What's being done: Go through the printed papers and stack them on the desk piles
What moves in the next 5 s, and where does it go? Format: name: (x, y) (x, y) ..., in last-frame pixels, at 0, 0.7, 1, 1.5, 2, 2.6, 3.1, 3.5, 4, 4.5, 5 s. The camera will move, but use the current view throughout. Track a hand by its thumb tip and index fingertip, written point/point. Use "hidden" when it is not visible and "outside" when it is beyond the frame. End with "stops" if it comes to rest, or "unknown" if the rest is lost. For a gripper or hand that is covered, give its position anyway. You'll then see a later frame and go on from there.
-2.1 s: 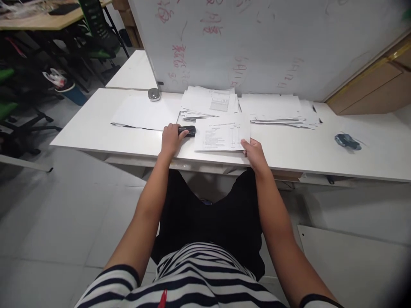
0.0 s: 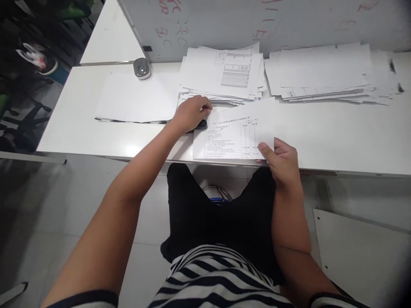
paper set printed with a text table: (234, 131) (233, 136) (231, 136) (247, 133) (366, 55) (324, 68) stops
left hand: (207, 111)/(210, 111) (206, 109)/(209, 110) (170, 82)/(180, 87) (195, 130)/(193, 121) (194, 129)/(189, 122) (195, 130)/(189, 123) (195, 129)/(189, 123) (195, 129)/(189, 123) (197, 132)/(189, 127) stops
right hand: (260, 144)/(255, 141) (262, 141)/(258, 135) (259, 140)/(255, 134) (288, 135)/(280, 136) (407, 78)/(390, 90) (284, 73)/(293, 67) (281, 80)/(287, 77) (230, 97)/(232, 84) (240, 90)/(235, 95) (231, 95)/(230, 90) (228, 95)/(229, 87)

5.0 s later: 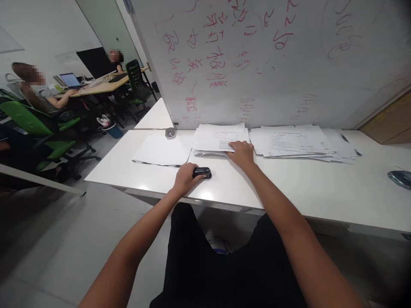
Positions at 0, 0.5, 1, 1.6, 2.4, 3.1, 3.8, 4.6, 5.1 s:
paper set printed with a shaded diagram: (221, 139) (221, 140) (220, 137) (224, 134) (229, 208) (225, 207) (244, 179) (243, 195) (239, 197)
left hand: (203, 175)/(198, 170) (203, 175)/(198, 169) (203, 174)/(198, 170) (203, 174)/(197, 168) (206, 204)/(204, 204) (212, 210)/(209, 202) (217, 186)/(213, 175) (205, 175)/(199, 163) (202, 177)/(200, 171)
right hand: (227, 151)/(228, 146) (225, 150)/(223, 147) (227, 147)/(224, 145) (238, 142)/(233, 143) (256, 222)/(247, 216) (240, 234)/(239, 212) (264, 196)/(277, 184) (278, 220)/(272, 212) (266, 216)/(261, 212)

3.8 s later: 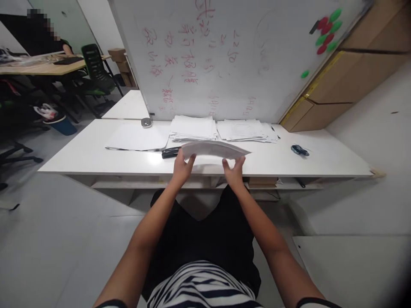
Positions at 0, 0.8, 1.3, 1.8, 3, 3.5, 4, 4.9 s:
black stapler: (172, 152) (177, 152) (180, 156) (179, 157) (176, 158) (178, 157) (178, 153) (179, 151)
paper set printed with a shaded diagram: (214, 150) (214, 165) (212, 168) (196, 175) (193, 178) (201, 175) (248, 123) (243, 128)
left hand: (194, 156)/(191, 150) (184, 154)/(178, 144) (181, 157)/(179, 153) (180, 155)/(180, 154) (187, 154)/(181, 151) (178, 160)/(175, 155) (178, 156)/(174, 154) (178, 156)/(173, 154)
right hand: (227, 160)/(234, 152) (236, 175)/(233, 174) (229, 175)/(226, 176) (214, 178)/(211, 177) (207, 183)/(205, 180) (221, 177)/(219, 180) (254, 128)/(258, 125) (198, 138)/(200, 134)

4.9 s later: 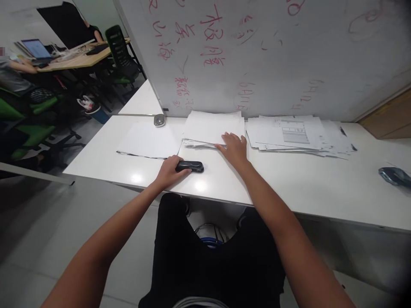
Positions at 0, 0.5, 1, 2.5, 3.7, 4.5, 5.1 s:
black stapler: (189, 166) (190, 168) (189, 168) (177, 177) (177, 177) (177, 177) (187, 176)
plain white paper set: (214, 127) (216, 132) (214, 132) (212, 201) (227, 191) (226, 194) (233, 197)
left hand: (189, 171)/(184, 166) (189, 171)/(184, 166) (189, 171)/(184, 166) (174, 186)/(181, 177) (201, 192)/(197, 177) (203, 190)/(203, 190) (194, 175)/(191, 167)
right hand: (217, 145)/(220, 138) (229, 142)/(226, 141) (226, 146)/(225, 136) (251, 206)/(239, 199) (246, 199)/(250, 191) (243, 201)/(242, 194) (256, 209)/(255, 200)

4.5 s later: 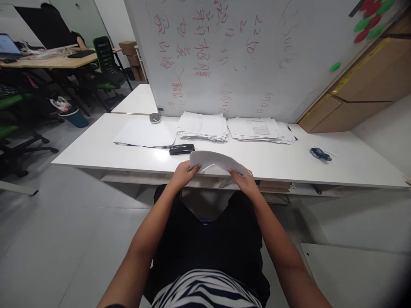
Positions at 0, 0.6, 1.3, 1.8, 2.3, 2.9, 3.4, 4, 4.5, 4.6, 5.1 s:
black stapler: (182, 149) (186, 155) (186, 155) (185, 155) (187, 152) (188, 153) (188, 152) (192, 150) stops
plain white paper set: (218, 163) (223, 168) (208, 170) (208, 171) (224, 169) (264, 141) (258, 129) stops
left hand: (200, 164)/(199, 167) (190, 158)/(187, 152) (189, 157)/(190, 150) (192, 171)/(189, 150) (188, 156)/(187, 151) stops
right hand: (230, 169)/(229, 168) (239, 173)/(239, 171) (219, 172)/(219, 170) (220, 175)/(219, 173) (241, 170)/(239, 170) (274, 144)/(275, 143) (244, 131)/(250, 126) (219, 131)/(219, 125) (215, 137)/(214, 139) (217, 135)/(216, 139) (214, 136)/(216, 129)

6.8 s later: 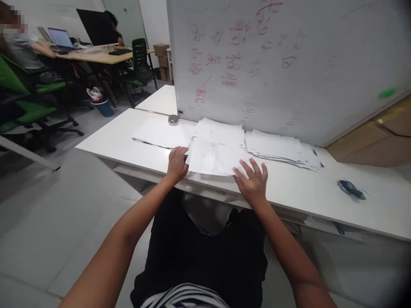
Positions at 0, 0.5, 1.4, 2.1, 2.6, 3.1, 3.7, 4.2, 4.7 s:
black stapler: (186, 158) (187, 165) (187, 165) (187, 165) (187, 165) (200, 163) (198, 164) (199, 165) (193, 165)
paper set with faint print and a stamp: (216, 157) (212, 182) (237, 166) (236, 174) (239, 180) (246, 186) (225, 180) (219, 181) (217, 181)
left hand: (190, 160)/(189, 150) (197, 186)/(196, 183) (216, 168)/(214, 163) (214, 176)/(215, 177) (208, 168)/(202, 153) (201, 161)/(198, 155) (200, 162)/(198, 159) (201, 164)/(198, 162) (202, 161)/(197, 156)
right hand: (237, 177)/(232, 172) (234, 203)/(231, 189) (257, 172)/(261, 169) (245, 181)/(249, 177) (256, 191)/(258, 185) (265, 197)/(265, 191) (242, 186)/(241, 182) (234, 189)/(233, 184) (234, 189)/(233, 184)

